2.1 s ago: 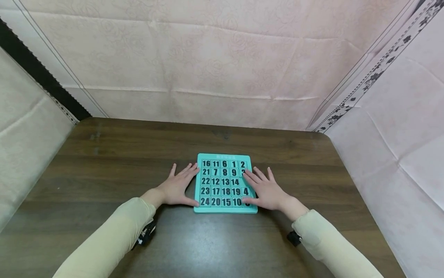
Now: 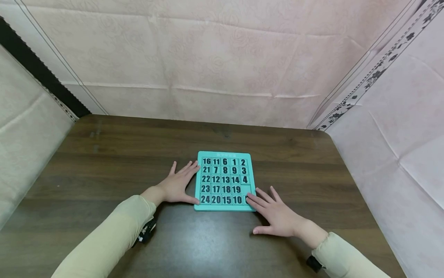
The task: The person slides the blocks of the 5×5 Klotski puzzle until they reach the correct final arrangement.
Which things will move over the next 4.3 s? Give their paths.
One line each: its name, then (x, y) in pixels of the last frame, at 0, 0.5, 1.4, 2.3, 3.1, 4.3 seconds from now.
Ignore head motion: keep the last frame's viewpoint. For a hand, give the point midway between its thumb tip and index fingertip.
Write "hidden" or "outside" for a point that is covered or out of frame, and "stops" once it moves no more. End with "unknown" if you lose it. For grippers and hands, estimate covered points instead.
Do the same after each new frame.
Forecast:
teal number tile 5: (248, 199) (248, 193) stops
teal number tile 15: (227, 200) (227, 200) (227, 200) (227, 200) (227, 199) (237, 199)

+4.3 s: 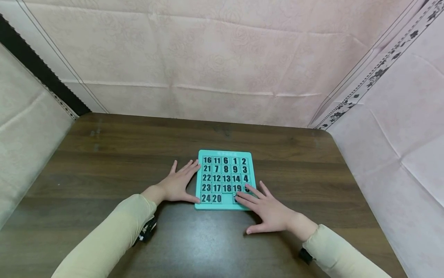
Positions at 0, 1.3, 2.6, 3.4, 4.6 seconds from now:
teal number tile 24: (206, 198) (206, 198) hidden (217, 199) hidden

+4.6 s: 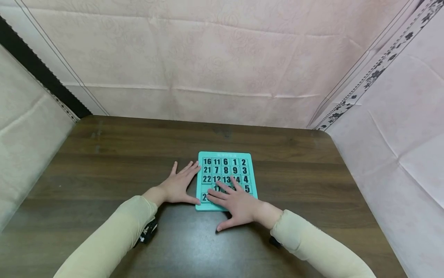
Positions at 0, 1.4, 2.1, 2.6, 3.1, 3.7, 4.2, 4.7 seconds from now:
teal number tile 22: (207, 179) (207, 184) (207, 188) stops
teal number tile 21: (207, 170) (207, 170) (207, 170) (208, 171) (208, 175) (208, 179) stops

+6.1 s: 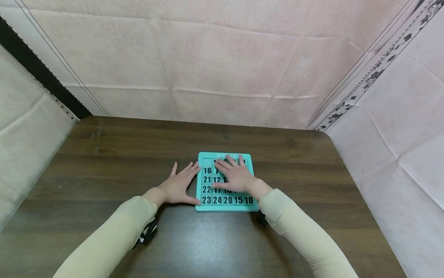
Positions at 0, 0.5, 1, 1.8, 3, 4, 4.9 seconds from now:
teal number tile 11: (216, 161) (212, 162) (207, 162) stops
teal number tile 6: (225, 161) hidden hidden (224, 162) (216, 162) stops

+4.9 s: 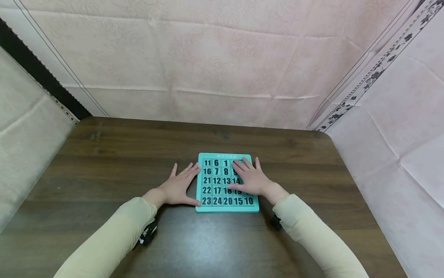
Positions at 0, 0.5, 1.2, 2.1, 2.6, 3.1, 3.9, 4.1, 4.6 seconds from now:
teal number tile 4: hidden (246, 182) (246, 182) (246, 182) (246, 180) (245, 172) stops
right hand: (229, 174) (238, 178) (241, 181) (242, 186) (244, 193) (242, 186) unknown

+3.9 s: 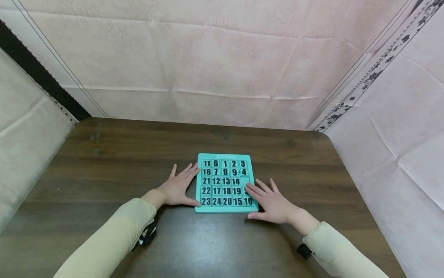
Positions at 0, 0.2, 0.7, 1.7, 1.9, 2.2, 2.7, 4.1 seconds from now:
teal number tile 10: (248, 202) (248, 202) (248, 202) (248, 202) (249, 202) (248, 199) (247, 191) (247, 191)

